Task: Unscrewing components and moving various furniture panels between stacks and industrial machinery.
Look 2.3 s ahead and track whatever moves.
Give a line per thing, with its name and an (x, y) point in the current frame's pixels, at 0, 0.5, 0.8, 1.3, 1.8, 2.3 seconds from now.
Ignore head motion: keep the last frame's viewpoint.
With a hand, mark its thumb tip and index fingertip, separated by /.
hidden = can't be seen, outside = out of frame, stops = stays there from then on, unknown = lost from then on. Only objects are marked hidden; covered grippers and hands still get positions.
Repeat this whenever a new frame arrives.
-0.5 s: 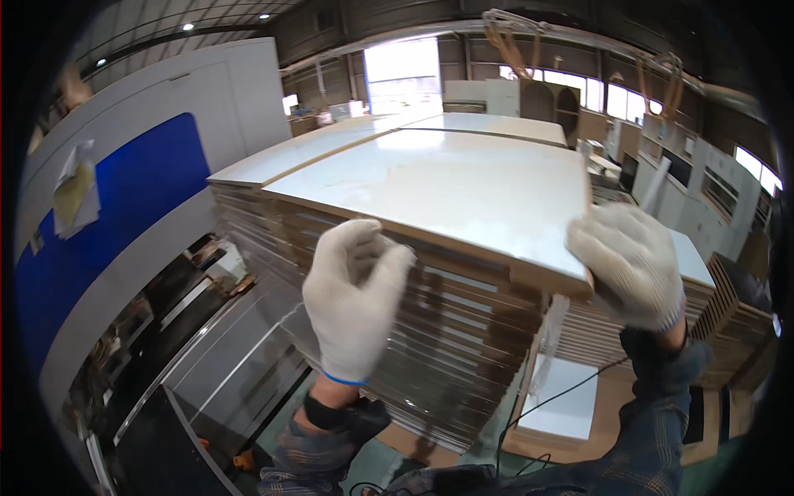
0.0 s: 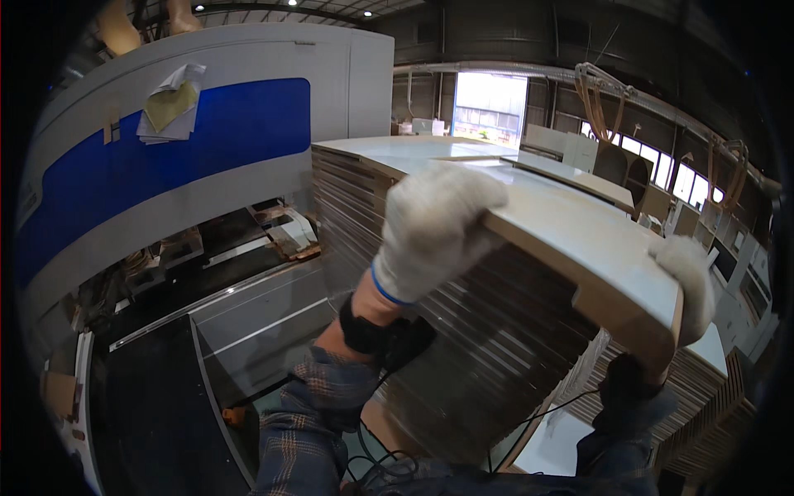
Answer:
white grooved furniture panel: (571, 229) (357, 76) (178, 283) (136, 370) (177, 364) (155, 344)
left hand: (494, 217)/(502, 193) (307, 193)/(303, 180) (181, 341)/(174, 321) outside/(203, 488) (192, 411)/(192, 415) (188, 432)/(188, 432)

